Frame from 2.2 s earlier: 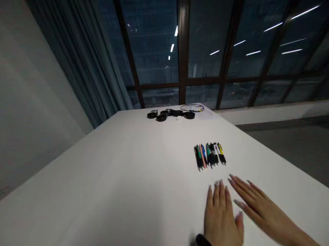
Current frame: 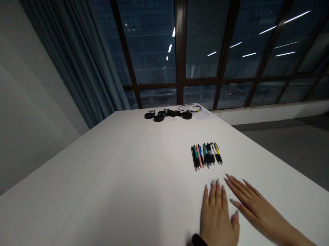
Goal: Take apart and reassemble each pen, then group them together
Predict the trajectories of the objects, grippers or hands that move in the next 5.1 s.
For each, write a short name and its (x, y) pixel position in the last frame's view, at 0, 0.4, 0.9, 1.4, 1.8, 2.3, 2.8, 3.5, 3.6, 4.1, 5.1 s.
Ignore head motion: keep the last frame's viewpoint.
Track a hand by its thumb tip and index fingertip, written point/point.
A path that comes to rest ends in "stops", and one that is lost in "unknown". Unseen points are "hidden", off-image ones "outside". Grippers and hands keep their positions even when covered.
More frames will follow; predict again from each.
bunch of assorted colored pens: (206, 156) (206, 156) (206, 156) (206, 156) (206, 156) (206, 155) (201, 152) (192, 150) (190, 151) (172, 161) (127, 173)
yellow and black pen: (218, 153) (218, 153) (218, 153) (218, 153) (218, 153) (219, 153) (208, 149) (196, 150) (195, 153) (174, 158) (132, 172)
right hand: (234, 205)/(226, 182) (234, 204)/(226, 182) (236, 199)/(227, 179) (238, 176)/(239, 181) (225, 154)/(226, 153) (220, 150)/(220, 150) (204, 154)/(202, 149) (195, 159)/(192, 151) (193, 161)/(189, 151) (174, 176)/(171, 160) (167, 202)/(165, 181)

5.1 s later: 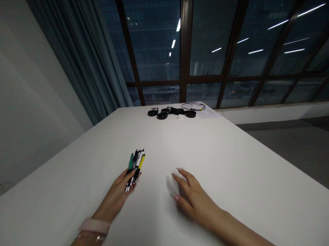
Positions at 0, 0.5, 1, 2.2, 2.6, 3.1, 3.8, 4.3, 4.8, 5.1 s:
bunch of assorted colored pens: (135, 168) (100, 169) (104, 167) (111, 167) (111, 168) (112, 166) (113, 165) (110, 166) stops
yellow and black pen: (140, 167) (104, 171) (108, 171) (116, 171) (115, 172) (118, 169) stops
left hand: (138, 173)/(137, 168) (105, 174)/(101, 169) (101, 168)/(98, 163) (110, 172)/(108, 161) (102, 166)/(103, 160) (114, 172)/(114, 160) (116, 170)/(112, 157) (114, 172)/(112, 158) (105, 168)/(105, 157) (112, 174)/(109, 160)
right hand: (175, 198)/(172, 178) (212, 192)/(208, 178) (215, 196)/(211, 181) (218, 198)/(214, 182) (218, 199)/(214, 182) (218, 200)/(217, 179) (220, 202)/(221, 179) (218, 202)/(219, 180) (220, 205)/(217, 183) (221, 205)/(218, 183)

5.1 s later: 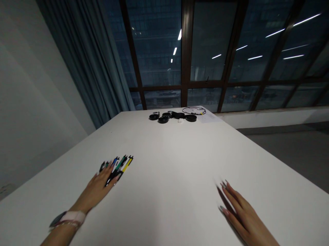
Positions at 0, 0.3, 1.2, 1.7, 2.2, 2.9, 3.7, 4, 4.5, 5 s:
left hand: (117, 177)/(114, 163) (120, 177)/(118, 164) (112, 172)/(113, 161) (116, 175)/(116, 162) (115, 172)/(113, 161) (112, 172)/(112, 162) (200, 209)/(198, 183) (243, 229)/(233, 200) stops
right hand: (226, 210)/(222, 187) (226, 211)/(222, 188) (225, 210)/(221, 188) (224, 210)/(220, 187) (224, 210)/(220, 188) (223, 209)/(219, 187) (245, 211)/(236, 188) (249, 214)/(239, 190) (244, 214)/(234, 190) (245, 214)/(236, 191)

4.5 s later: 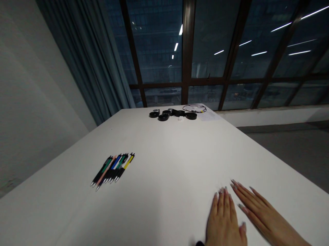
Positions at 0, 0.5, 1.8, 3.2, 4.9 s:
left hand: (238, 225)/(231, 196) (240, 226)/(231, 196) (238, 227)/(231, 195) (237, 226)/(231, 195) (124, 167)/(124, 168)

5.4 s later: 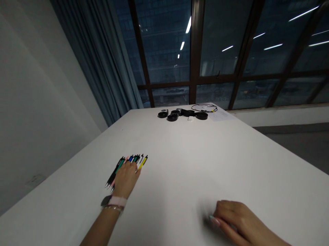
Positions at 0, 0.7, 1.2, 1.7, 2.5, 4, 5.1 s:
yellow and black pen: (141, 167) (156, 171) (184, 178) (186, 179) (183, 176) (176, 176) (177, 176)
left hand: (139, 168)/(137, 170) (155, 170)/(153, 175) (182, 175)/(182, 180) (183, 172)/(180, 180) (181, 180)/(180, 192) (190, 179)/(187, 184) (186, 178)/(186, 173)
right hand: (214, 220)/(219, 235) (211, 209)/(215, 222) (199, 193)/(202, 204) (201, 195)/(203, 204) (189, 184)/(190, 193) (190, 186)/(190, 195) (194, 178)/(193, 195)

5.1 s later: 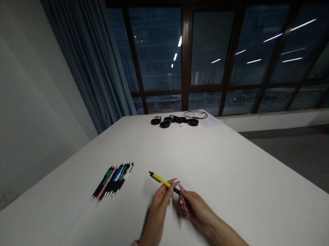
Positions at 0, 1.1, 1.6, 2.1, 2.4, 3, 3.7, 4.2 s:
left hand: (175, 185)/(175, 180) (176, 186)/(177, 186) (176, 186)/(177, 187) (173, 185)/(173, 182) (174, 186)/(175, 181) (176, 186)/(174, 184) (177, 186)/(176, 187) (175, 185)/(174, 190)

